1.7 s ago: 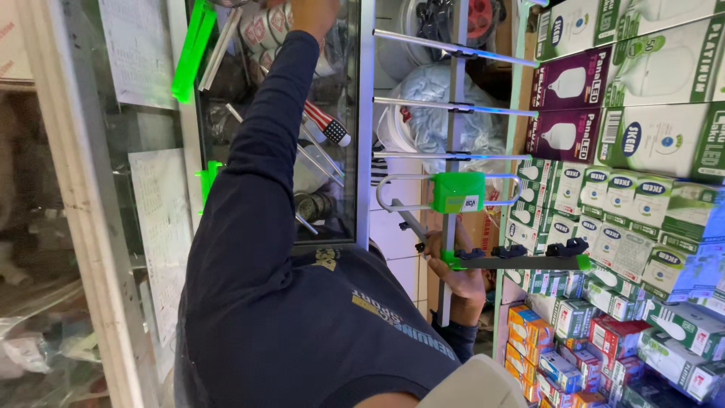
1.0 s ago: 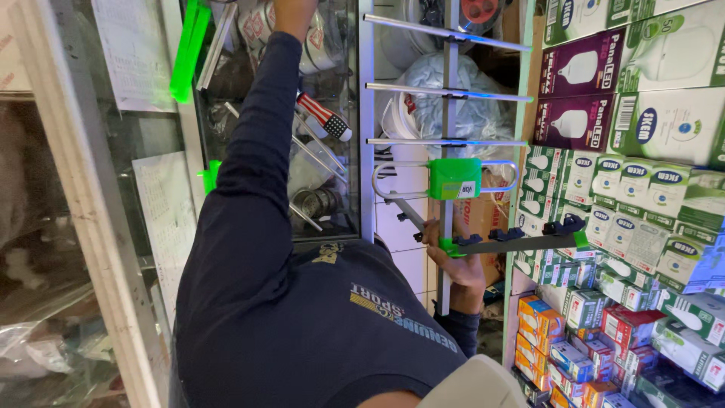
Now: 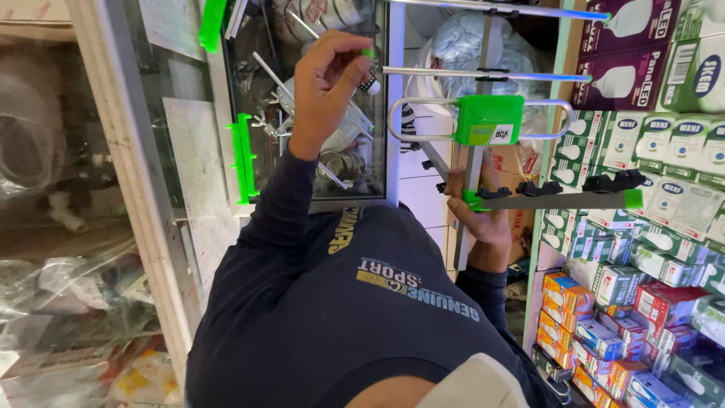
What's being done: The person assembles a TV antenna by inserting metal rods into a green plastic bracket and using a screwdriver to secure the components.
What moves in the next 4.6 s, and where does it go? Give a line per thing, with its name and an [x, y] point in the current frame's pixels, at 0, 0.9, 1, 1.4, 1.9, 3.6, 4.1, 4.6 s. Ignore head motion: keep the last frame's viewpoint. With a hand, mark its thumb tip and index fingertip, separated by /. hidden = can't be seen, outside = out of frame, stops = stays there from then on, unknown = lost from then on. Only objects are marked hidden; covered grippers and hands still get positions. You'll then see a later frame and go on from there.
TV antenna with green junction box: [487, 120] [485, 127] [485, 128] [482, 129] [477, 130] [507, 134] [503, 131] [503, 126]
small green rod end cap: [367, 52] [378, 76] [378, 78] [376, 79] [373, 78] [429, 64] [420, 64] [416, 59]
left hand: [363, 61]/[365, 46] [375, 83]/[375, 70] [375, 84]/[375, 71] [374, 85]/[374, 75] [362, 78]/[370, 72] unknown
right hand: [446, 199]/[470, 146] [445, 208]/[468, 152] [445, 208]/[467, 153] [444, 208]/[465, 154] [439, 209]/[461, 153] [455, 208]/[482, 161] [454, 205]/[472, 162] [456, 204]/[466, 185]

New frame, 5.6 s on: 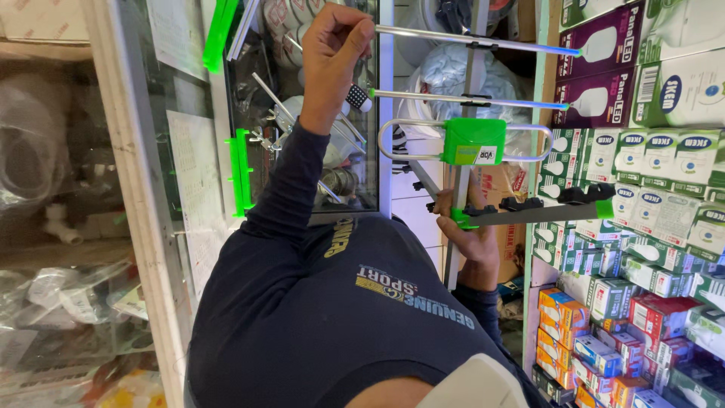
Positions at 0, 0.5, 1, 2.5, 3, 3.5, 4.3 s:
TV antenna with green junction box: [472, 142] [468, 144] [459, 148] [485, 139] [479, 136] [477, 134] [465, 149]
small green rod end cap: [373, 92] [372, 95] [359, 103] [402, 80] [396, 81] [387, 81] [364, 106]
small green rod end cap: hidden [374, 32] [357, 33] [414, 20] [410, 25] [395, 18] [366, 47]
left hand: [367, 27]/[366, 26] [367, 36]/[370, 27] [346, 24]/[405, 42] unknown

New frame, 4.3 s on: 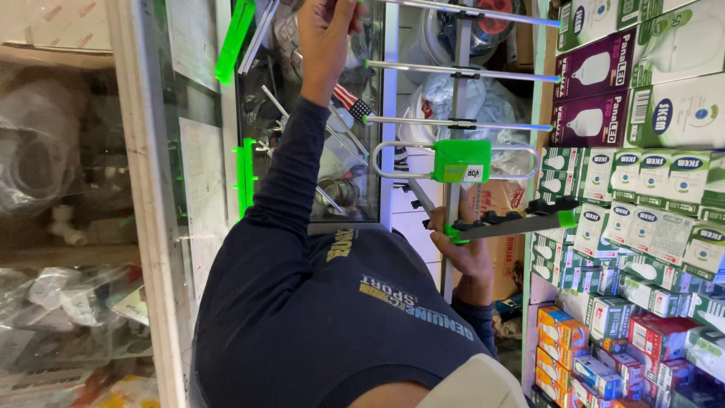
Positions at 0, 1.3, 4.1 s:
small green rod end cap: [360, 1] hidden outside
right hand: [432, 235]/[457, 182] [429, 236]/[450, 183] [424, 221]/[442, 175]

